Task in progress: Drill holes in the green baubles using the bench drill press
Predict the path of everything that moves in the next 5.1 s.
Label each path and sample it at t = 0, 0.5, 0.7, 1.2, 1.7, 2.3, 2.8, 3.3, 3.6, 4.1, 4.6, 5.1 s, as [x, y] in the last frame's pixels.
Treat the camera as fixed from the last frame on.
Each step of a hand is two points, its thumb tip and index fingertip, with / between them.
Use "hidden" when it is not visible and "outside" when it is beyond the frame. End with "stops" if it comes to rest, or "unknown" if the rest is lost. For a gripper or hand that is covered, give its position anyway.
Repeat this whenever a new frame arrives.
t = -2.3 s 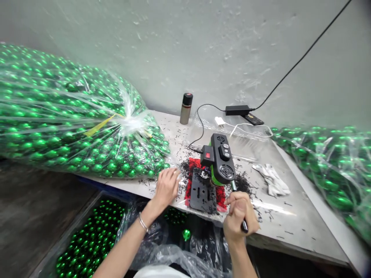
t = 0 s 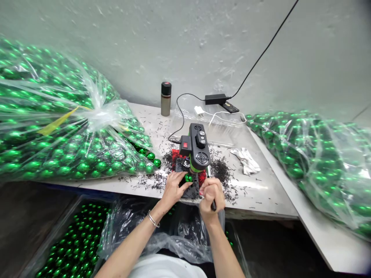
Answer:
drill press lever with black grip: [212, 201] [208, 202] [205, 201] [218, 198] [216, 199] [221, 196] [224, 192] [222, 196] [209, 202] [204, 201] [221, 196] [217, 197]
shiny green bauble: [188, 178] [189, 177] [189, 178] [181, 202] hidden hidden hidden hidden hidden hidden hidden hidden
shiny green bauble: [157, 163] [157, 163] [157, 163] [157, 163] [159, 157] [177, 174] [183, 173] [188, 178] [188, 179] [188, 178] [182, 190] hidden
left hand: [190, 181]/[189, 174] [190, 182]/[189, 174] [190, 182]/[189, 174] [178, 187]/[175, 173] [163, 159]/[163, 154] [178, 170]/[176, 166] [186, 176]/[183, 169] [189, 181]/[188, 174] [190, 182]/[189, 174] [190, 182]/[189, 174] [185, 191]/[180, 177] [165, 164]/[163, 158]
right hand: [209, 188]/[202, 197] [206, 193]/[199, 196] [204, 192]/[199, 197] [215, 180]/[207, 193] [212, 184]/[207, 197] [216, 179]/[209, 193] [217, 174]/[212, 189] [215, 179]/[209, 193] [208, 191]/[201, 197] [205, 193]/[199, 197] [217, 178]/[210, 192] [214, 182]/[207, 195]

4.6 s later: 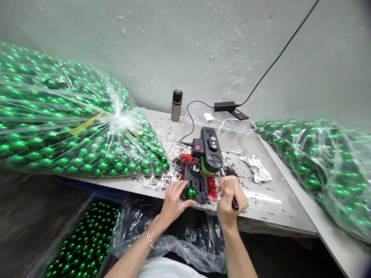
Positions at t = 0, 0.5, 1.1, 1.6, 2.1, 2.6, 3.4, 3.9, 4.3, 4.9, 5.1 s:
drill press lever with black grip: [232, 199] [228, 201] [226, 202] [226, 203] [219, 206] [217, 205] [228, 200] [228, 201] [230, 200] [235, 195] [234, 197]
shiny green bauble: [165, 166] [170, 164] [190, 179] [196, 182] [197, 182] [198, 181] hidden hidden hidden hidden hidden
shiny green bauble: hidden hidden [166, 164] [166, 164] [166, 164] [166, 164] [165, 157] [179, 173] [184, 178] [190, 176] [194, 180]
left hand: [193, 195]/[189, 180] [174, 167]/[173, 161] [193, 181]/[192, 175] [199, 185]/[197, 177] [199, 186]/[197, 178] [200, 185]/[198, 177] [173, 162]/[170, 165] [180, 170]/[182, 169] [186, 174]/[183, 171] [192, 179]/[191, 172] [195, 183]/[194, 175]
right hand: [228, 182]/[221, 195] [225, 186]/[218, 198] [222, 187]/[215, 196] [222, 189]/[215, 199] [217, 197]/[210, 201] [217, 195]/[210, 201] [225, 184]/[216, 193] [224, 185]/[215, 194] [225, 184]/[217, 192] [229, 179]/[223, 192] [228, 180]/[222, 194]

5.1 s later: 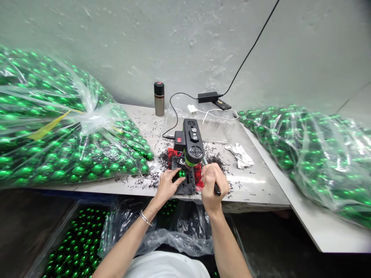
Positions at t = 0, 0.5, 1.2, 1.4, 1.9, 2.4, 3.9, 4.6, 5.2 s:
drill press lever with black grip: [215, 185] [208, 194] [198, 195] [208, 194] [212, 188] [210, 189] [210, 191] [197, 194] [212, 190]
shiny green bauble: [181, 174] [184, 175] [184, 175] [184, 176] [173, 201] hidden hidden hidden hidden
shiny green bauble: hidden hidden hidden hidden hidden hidden [185, 176] [184, 175] [175, 198]
left hand: [183, 177]/[181, 169] [186, 178]/[185, 170] [186, 179]/[185, 171] [187, 178]/[185, 170] [155, 168]/[158, 162] [150, 159]/[155, 156] [187, 178]/[185, 170] [188, 179]/[185, 171] [171, 184]/[168, 172]
right hand: [209, 170]/[204, 184] [204, 182]/[198, 190] [198, 187]/[193, 192] [206, 180]/[199, 189] [207, 173]/[200, 182] [206, 174]/[200, 185] [205, 177]/[199, 186] [198, 187]/[194, 192] [208, 174]/[202, 187]

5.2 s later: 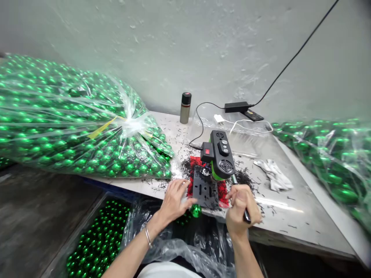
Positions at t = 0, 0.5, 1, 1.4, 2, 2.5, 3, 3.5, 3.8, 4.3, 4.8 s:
drill press lever with black grip: [244, 211] [242, 211] [242, 212] [243, 211] [242, 211] [250, 205] [249, 207] [236, 215] [231, 215] [242, 213] [245, 211]
shiny green bauble: hidden hidden [190, 174] [192, 180] [192, 184] [196, 182] [204, 186] [207, 188] [207, 188] [208, 187] [194, 234]
left hand: [193, 194]/[191, 180] [178, 156]/[177, 155] [191, 173]/[191, 169] [191, 178]/[194, 178] [190, 180]/[193, 180] [195, 180]/[193, 179] [206, 189]/[204, 181] [209, 191]/[207, 182] [209, 192]/[207, 182] [209, 191]/[207, 182] [174, 169]/[177, 172]
right hand: [240, 191]/[232, 205] [237, 194]/[230, 206] [236, 195]/[229, 208] [236, 193]/[232, 208] [236, 194]/[229, 207] [242, 186]/[234, 198] [241, 188]/[234, 203] [232, 200]/[225, 208] [231, 205]/[222, 208] [237, 197]/[229, 207] [240, 192]/[231, 205]

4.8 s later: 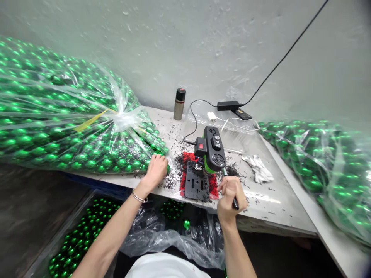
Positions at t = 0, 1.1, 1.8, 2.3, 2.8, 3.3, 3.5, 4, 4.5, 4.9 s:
drill press lever with black grip: [234, 199] [232, 200] [231, 200] [236, 196] [242, 192] [233, 199] [233, 199] [232, 199] [235, 198] [222, 203]
shiny green bauble: [168, 168] [187, 174] [199, 180] [199, 181] [196, 183] [166, 212] hidden hidden hidden hidden
shiny green bauble: hidden hidden hidden [167, 165] [167, 165] [169, 163] [174, 162] [188, 172] [198, 180] [200, 181]
left hand: [167, 163]/[171, 167] [191, 175]/[189, 170] [201, 185]/[200, 176] [201, 185]/[200, 176] [199, 190]/[197, 178] [171, 165]/[171, 162] [177, 163]/[177, 158] [191, 172]/[190, 168] [200, 183]/[199, 175] [201, 184]/[200, 177]

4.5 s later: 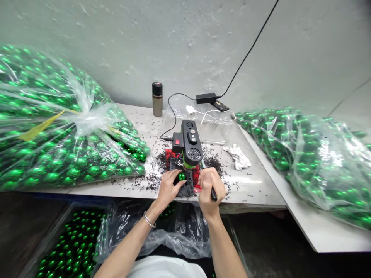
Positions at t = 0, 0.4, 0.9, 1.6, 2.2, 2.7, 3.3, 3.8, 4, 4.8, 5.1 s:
drill press lever with black grip: [212, 191] [202, 197] [198, 197] [209, 192] [210, 193] [211, 192] [207, 196] [195, 196] [204, 198] [210, 192] [210, 191]
shiny green bauble: [181, 177] [183, 177] [183, 177] [166, 218] hidden hidden hidden hidden hidden hidden hidden
shiny green bauble: hidden hidden hidden hidden [160, 171] [180, 176] [183, 177] [183, 177] [183, 178] hidden hidden
left hand: [184, 179]/[182, 171] [185, 180]/[184, 173] [185, 179]/[184, 172] [153, 166]/[153, 159] [159, 170]/[161, 166] [182, 179]/[181, 171] [186, 181]/[185, 172] [186, 181]/[185, 172] [187, 180]/[185, 171] [157, 160]/[156, 157] [152, 159]/[152, 156]
right hand: [206, 175]/[200, 187] [199, 187]/[194, 194] [195, 187]/[192, 194] [205, 177]/[200, 191] [205, 179]/[200, 191] [206, 177]/[200, 187] [202, 183]/[198, 193] [195, 189]/[191, 194] [202, 184]/[196, 193] [205, 177]/[200, 189] [206, 177]/[200, 189]

